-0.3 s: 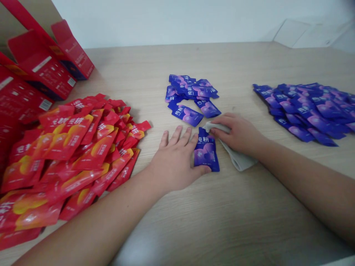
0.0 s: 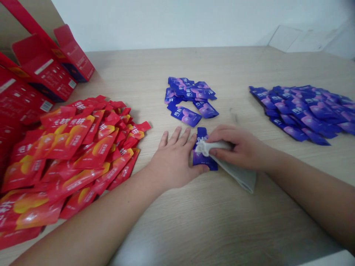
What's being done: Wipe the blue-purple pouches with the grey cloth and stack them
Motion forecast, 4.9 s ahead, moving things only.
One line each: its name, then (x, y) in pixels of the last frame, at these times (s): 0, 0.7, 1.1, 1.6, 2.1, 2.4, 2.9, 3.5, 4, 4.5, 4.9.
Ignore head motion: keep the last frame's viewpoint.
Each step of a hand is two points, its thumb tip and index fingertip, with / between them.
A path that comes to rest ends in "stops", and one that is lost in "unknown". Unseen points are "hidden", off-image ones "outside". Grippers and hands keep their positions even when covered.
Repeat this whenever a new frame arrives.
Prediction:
grey cloth: (234, 168) (231, 149) (233, 147) (236, 177) (239, 174) (242, 162) (240, 173) (215, 170) (239, 164) (235, 176) (237, 179)
blue-purple pouch: (205, 153) (203, 146) (198, 148) (204, 165) (206, 165) (215, 154) (209, 167) (208, 161) stops
left hand: (207, 168)/(196, 134) (217, 181)/(212, 157) (190, 154)/(197, 142) (204, 197)/(203, 139) (206, 184)/(202, 132) (216, 178)/(204, 136) (217, 185)/(203, 135) (215, 180)/(203, 136) stops
right hand: (210, 152)/(204, 145) (215, 126)/(213, 122) (220, 122)/(220, 118) (215, 160)/(205, 154) (208, 153)/(200, 150) (213, 139)/(208, 136) (208, 149)/(201, 143) (212, 169)/(204, 165) (213, 139)/(207, 135) (212, 150)/(204, 146) (208, 151)/(203, 147)

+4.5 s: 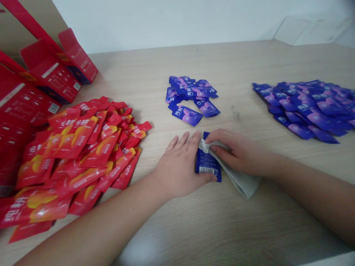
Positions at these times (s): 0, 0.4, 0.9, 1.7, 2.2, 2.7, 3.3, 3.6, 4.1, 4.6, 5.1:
grey cloth: (236, 175) (238, 178) (259, 182) (246, 185) (237, 161) (214, 146) (220, 143) (221, 151) (221, 136) (217, 170) (219, 127)
blue-purple pouch: (209, 160) (209, 160) (207, 160) (207, 156) (210, 154) (209, 155) (211, 155) (210, 155) (210, 154) (207, 151) (213, 151)
left hand: (216, 178)/(201, 135) (217, 178)/(201, 135) (214, 177)/(204, 135) (214, 165)/(221, 151) (216, 178)/(210, 134) (213, 175)/(206, 136) (216, 170)/(206, 135) (213, 171)/(203, 134) (214, 173)/(203, 134) (213, 178)/(204, 136) (220, 186)/(204, 146)
right hand: (213, 149)/(205, 145) (209, 150)/(204, 146) (214, 139)/(210, 138) (210, 141)/(207, 142) (224, 143)/(212, 137) (212, 159)/(205, 158) (213, 146)/(208, 141) (214, 155)/(208, 152) (214, 137)/(210, 136) (213, 174)/(207, 177) (214, 127)/(211, 126)

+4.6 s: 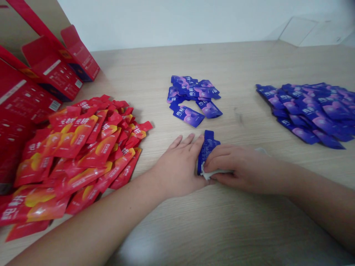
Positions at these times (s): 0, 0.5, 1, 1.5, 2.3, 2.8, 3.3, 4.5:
grey cloth: (217, 173) (221, 129) (219, 134) (221, 131) (248, 151) stops
blue-purple pouch: (208, 153) (214, 154) (219, 158) (218, 157) (213, 145) (337, 106) hidden hidden
left hand: (213, 181)/(205, 138) (221, 189)/(205, 148) (217, 182)/(217, 155) (208, 166)/(203, 154) (195, 137)/(197, 131) (201, 152)/(204, 129) (202, 154)/(204, 130) (205, 155)/(207, 134)
right hand: (214, 177)/(208, 180) (215, 129)/(213, 127) (214, 135)/(211, 133) (215, 132)/(212, 130) (218, 150)/(206, 136) (323, 95)/(325, 97) (245, 87)/(245, 76) (190, 76)/(191, 72)

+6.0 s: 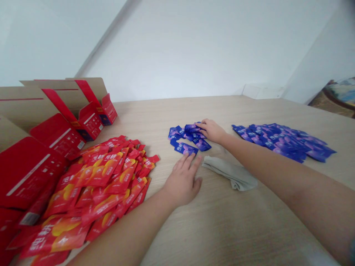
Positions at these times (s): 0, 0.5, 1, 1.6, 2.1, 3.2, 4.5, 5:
grey cloth: (233, 173) (233, 173) (233, 173) (233, 173) (229, 174) (205, 176) (208, 163) (204, 179)
blue-purple pouch: (193, 129) (197, 129) (200, 130) (202, 166) (198, 178) (201, 179) stops
left hand: (199, 180)/(201, 158) (200, 181)/(201, 158) (200, 181)/(201, 158) (197, 172)/(196, 156) (210, 200)/(203, 166) (209, 196)/(197, 162) (213, 198)/(197, 163) (211, 199)/(200, 163)
right hand: (200, 130)/(195, 125) (199, 132)/(199, 130) (201, 126)/(201, 117) (203, 153)/(201, 146) (212, 164)/(208, 161) (203, 179)/(200, 182) (205, 166)/(202, 159) (203, 184)/(199, 186)

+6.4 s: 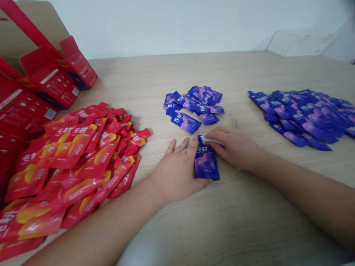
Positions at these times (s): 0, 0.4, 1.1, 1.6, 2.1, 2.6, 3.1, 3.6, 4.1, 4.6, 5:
grey cloth: (212, 140) (210, 173) (215, 144) (209, 149) (211, 151) (218, 143) (208, 168) (219, 140) (211, 167) (226, 156) (214, 161)
blue-purple pouch: (206, 160) (201, 155) (204, 159) (205, 160) (205, 159) (205, 159) (201, 155) (205, 159) stops
left hand: (211, 182)/(201, 140) (206, 181)/(200, 142) (208, 179)/(198, 140) (209, 179)/(198, 141) (210, 173)/(198, 139) (210, 174)/(198, 140) (205, 174)/(198, 140) (211, 181)/(198, 139) (209, 182)/(200, 141) (210, 178)/(199, 139) (207, 178)/(200, 140)
right hand: (208, 143)/(203, 140) (210, 178)/(202, 181) (211, 148)/(204, 145) (211, 152)/(203, 154) (212, 155)/(203, 153) (209, 142)/(206, 142) (207, 173)/(204, 175) (209, 138)/(207, 137) (210, 172)/(202, 174) (211, 149)/(207, 145) (208, 165)/(201, 163)

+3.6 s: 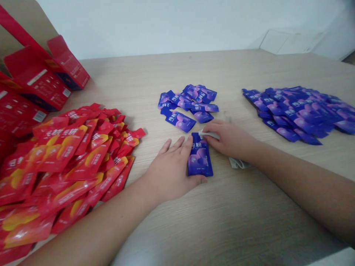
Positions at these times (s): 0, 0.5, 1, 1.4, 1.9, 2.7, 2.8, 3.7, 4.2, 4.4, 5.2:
grey cloth: (214, 138) (206, 165) (221, 153) (209, 158) (216, 147) (203, 146) (202, 147) (200, 148) (206, 145) (205, 143) (206, 142)
left hand: (206, 179)/(193, 138) (205, 179)/(195, 139) (205, 176)/(194, 138) (203, 175)/(194, 138) (205, 176)/(194, 138) (206, 176)/(195, 138) (205, 176)/(195, 139) (204, 176)/(194, 138) (204, 176)/(194, 138) (206, 178)/(193, 139) (204, 169)/(193, 138)
right hand: (204, 136)/(202, 136) (204, 170)/(197, 172) (205, 147)/(202, 143) (203, 163)/(196, 161) (205, 150)/(200, 144) (203, 151)/(197, 148) (202, 154)/(197, 150) (200, 154)/(195, 155) (200, 150)/(194, 145) (202, 146)/(196, 145) (205, 145)/(199, 142)

